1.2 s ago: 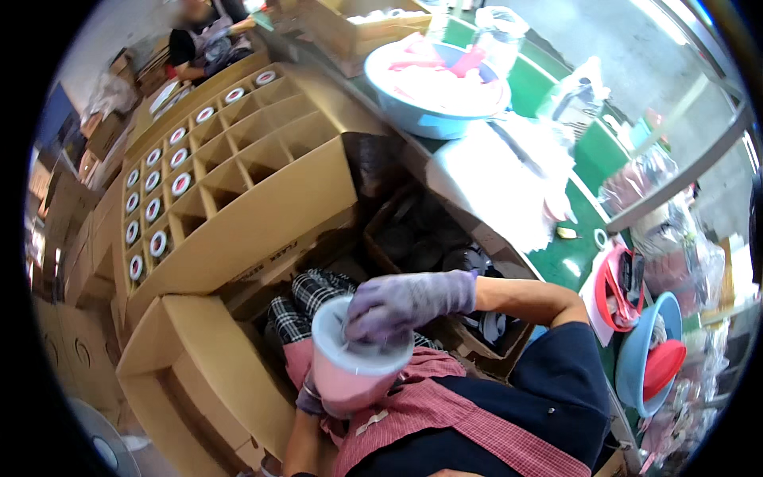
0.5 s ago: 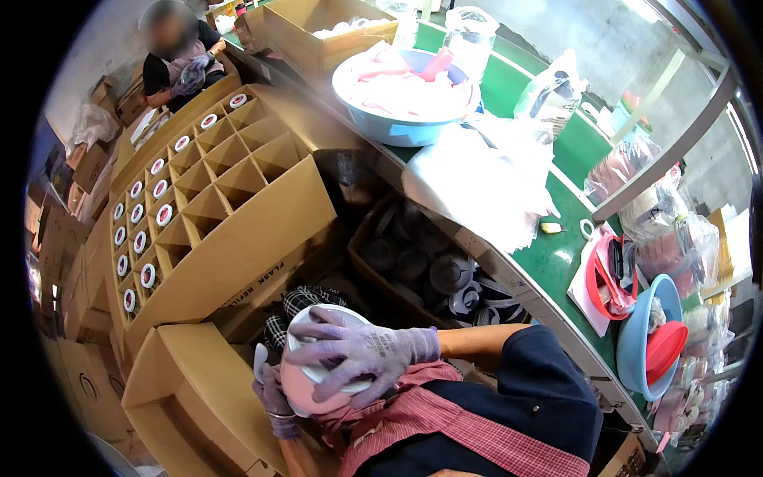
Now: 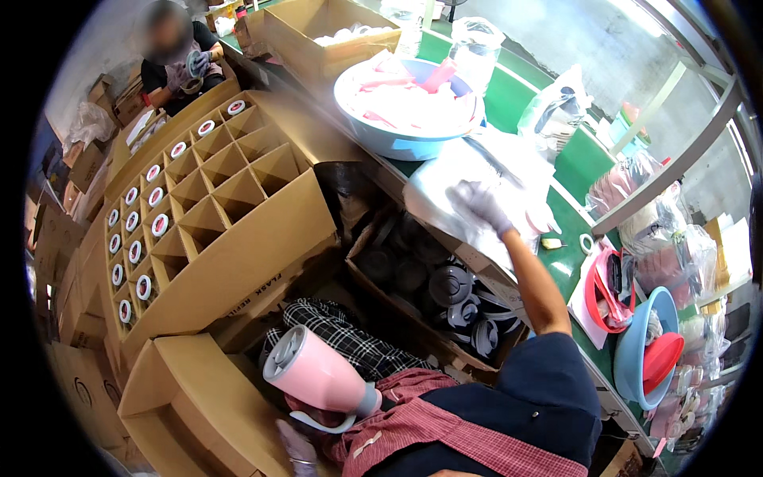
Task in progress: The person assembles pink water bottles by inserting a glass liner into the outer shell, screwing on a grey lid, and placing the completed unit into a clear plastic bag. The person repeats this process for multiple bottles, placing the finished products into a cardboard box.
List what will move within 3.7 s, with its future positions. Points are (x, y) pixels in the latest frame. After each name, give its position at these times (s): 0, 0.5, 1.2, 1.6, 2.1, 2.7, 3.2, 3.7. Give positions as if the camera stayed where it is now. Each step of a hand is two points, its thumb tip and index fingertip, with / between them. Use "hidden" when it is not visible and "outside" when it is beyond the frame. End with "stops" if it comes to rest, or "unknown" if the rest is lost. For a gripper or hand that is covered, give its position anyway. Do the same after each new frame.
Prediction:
pink bottle with grey lid and handle: (320, 374) (320, 374) (319, 373) (320, 372) (322, 373) (322, 373) (326, 382) (276, 409)
clear plastic bag: hidden hidden (463, 191) (462, 190) (383, 232) (280, 319) (326, 358) (277, 428)
left hand: (278, 419)/(300, 412) (233, 342)/(249, 339) (266, 313)/(280, 316) (279, 318)/(289, 321) (308, 283)/(306, 273) (241, 337)/(248, 331) (322, 434)/(314, 423) (239, 426)/(230, 404)
right hand: (457, 203)/(454, 179) (459, 191)/(472, 202) (451, 200)/(453, 198) (463, 180)/(458, 179) (355, 225)/(354, 230) (309, 304)/(310, 297) (385, 389)/(374, 391) (292, 378)/(273, 340)

